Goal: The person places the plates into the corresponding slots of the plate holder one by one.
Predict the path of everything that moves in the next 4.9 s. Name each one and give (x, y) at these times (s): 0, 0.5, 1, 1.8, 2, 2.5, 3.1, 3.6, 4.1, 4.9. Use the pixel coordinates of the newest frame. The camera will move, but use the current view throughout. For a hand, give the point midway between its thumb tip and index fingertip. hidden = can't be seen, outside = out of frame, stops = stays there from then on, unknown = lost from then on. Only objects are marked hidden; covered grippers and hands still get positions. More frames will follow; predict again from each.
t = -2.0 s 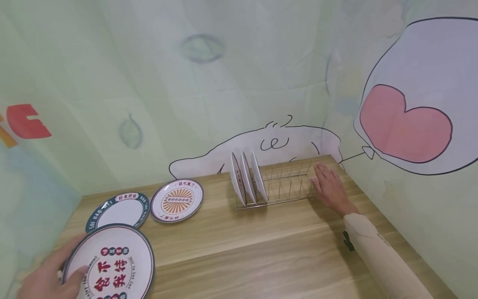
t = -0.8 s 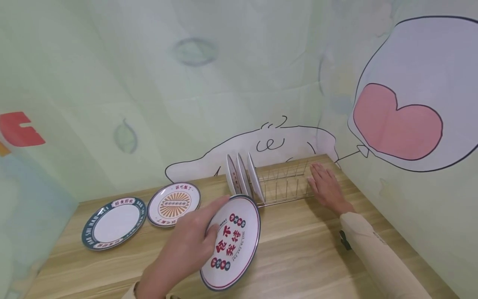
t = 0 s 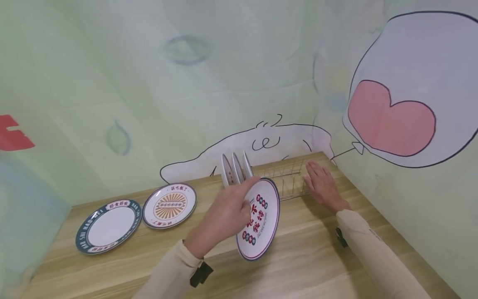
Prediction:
white plate with large red Chinese characters: (258, 218) (269, 196) (269, 181) (262, 183) (263, 185) (266, 187) (267, 187) (267, 189) (266, 189) (263, 184)
left hand: (244, 189) (256, 168) (254, 156) (252, 151) (254, 150) (256, 156) (254, 159) (254, 158) (253, 158) (256, 153)

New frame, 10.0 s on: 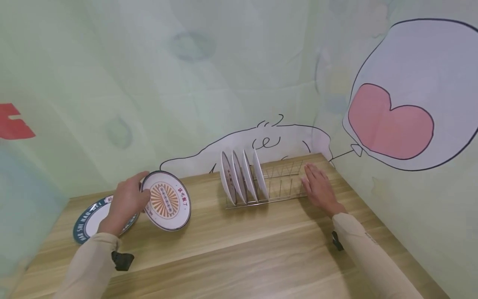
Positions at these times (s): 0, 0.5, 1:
white plate with orange sunburst: (165, 200) (171, 188) (201, 181)
left hand: (140, 182) (148, 164) (176, 150)

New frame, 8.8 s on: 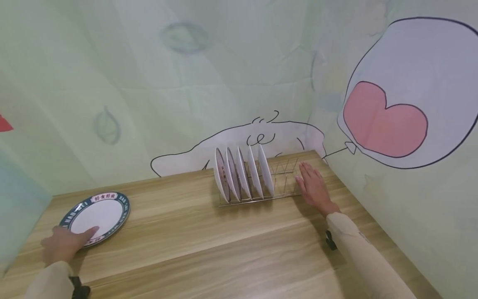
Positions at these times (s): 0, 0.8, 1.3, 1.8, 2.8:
white plate with teal lettered rim: (95, 219) (95, 218) (100, 216) (111, 211) (168, 179)
left hand: (71, 230) (62, 223) (60, 212) (73, 195) (134, 157)

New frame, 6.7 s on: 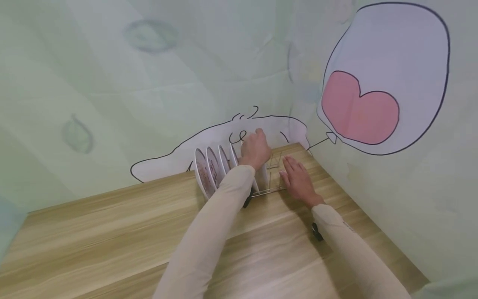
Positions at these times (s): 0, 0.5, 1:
left hand: (254, 142) (256, 147) (255, 151)

